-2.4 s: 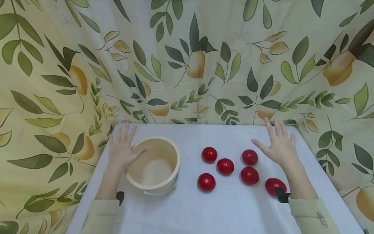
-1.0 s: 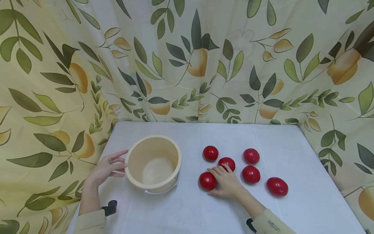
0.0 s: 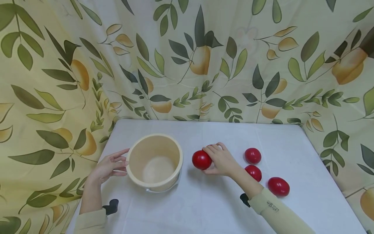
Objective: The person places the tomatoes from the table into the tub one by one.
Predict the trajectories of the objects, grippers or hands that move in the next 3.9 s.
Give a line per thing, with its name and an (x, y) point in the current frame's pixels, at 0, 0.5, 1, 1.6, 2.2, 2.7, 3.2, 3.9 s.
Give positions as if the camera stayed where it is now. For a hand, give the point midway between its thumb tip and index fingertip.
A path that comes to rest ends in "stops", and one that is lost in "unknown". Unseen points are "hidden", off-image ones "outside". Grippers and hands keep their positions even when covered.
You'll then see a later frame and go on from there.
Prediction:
red tomato: (202, 160) (174, 146) (148, 155) (144, 163) (148, 162) (155, 160) (156, 160) (159, 160)
right hand: (209, 161) (183, 147) (156, 155) (152, 162) (156, 162) (163, 158) (164, 156) (163, 143)

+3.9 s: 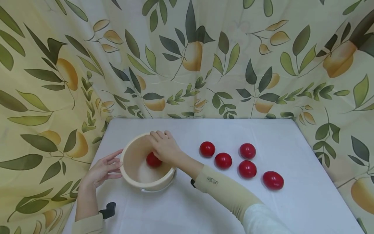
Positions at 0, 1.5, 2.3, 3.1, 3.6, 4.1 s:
red tomato: (207, 149) (206, 150) (182, 135) (138, 163) (139, 167) (143, 171)
right hand: (157, 143) (214, 150) (190, 136) (146, 163) (148, 167) (152, 170)

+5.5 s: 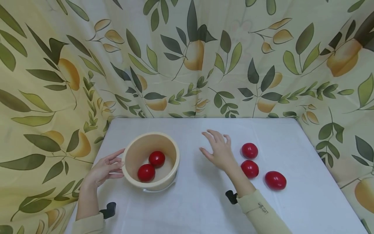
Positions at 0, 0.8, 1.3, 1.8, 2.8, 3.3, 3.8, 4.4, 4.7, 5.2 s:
red tomato: (275, 180) (275, 180) (275, 180) (276, 171) (195, 136) (156, 153) (152, 165) (157, 170) (159, 170) (162, 172)
right hand: (208, 141) (281, 172) (282, 181) (283, 173) (203, 138) (165, 154) (159, 166) (165, 168) stops

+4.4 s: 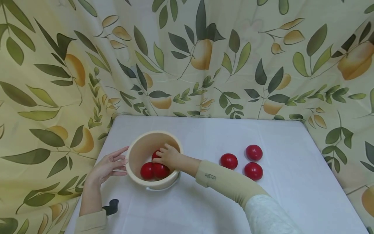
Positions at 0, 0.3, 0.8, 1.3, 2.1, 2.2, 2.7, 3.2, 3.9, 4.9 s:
red tomato: (253, 171) (253, 171) (253, 171) (253, 171) (253, 171) (253, 171) (254, 171) (253, 167) (211, 140) (148, 153)
right hand: (169, 168) (170, 166) (170, 166) (175, 140) (259, 164) (260, 168) (259, 173) (260, 167) (218, 142) (155, 153)

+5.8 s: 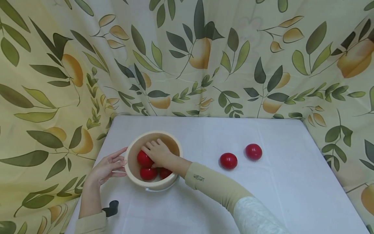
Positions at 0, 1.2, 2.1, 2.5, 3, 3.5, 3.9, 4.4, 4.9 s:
red tomato: (253, 151) (253, 151) (253, 152) (252, 151) (236, 131) (188, 135) (156, 156) (152, 173) (154, 174)
right hand: (153, 158) (200, 128) (260, 153) (259, 151) (243, 133) (195, 136) (164, 156) (159, 173) (162, 174)

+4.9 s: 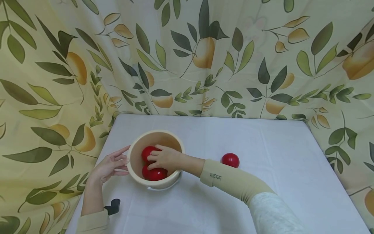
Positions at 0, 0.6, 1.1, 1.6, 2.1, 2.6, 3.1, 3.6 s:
red tomato: (230, 161) (230, 161) (230, 161) (230, 161) (225, 159) (198, 136) (164, 148) (161, 156)
right hand: (164, 173) (173, 142) (227, 145) (237, 162) (233, 160) (207, 139) (173, 150) (170, 157)

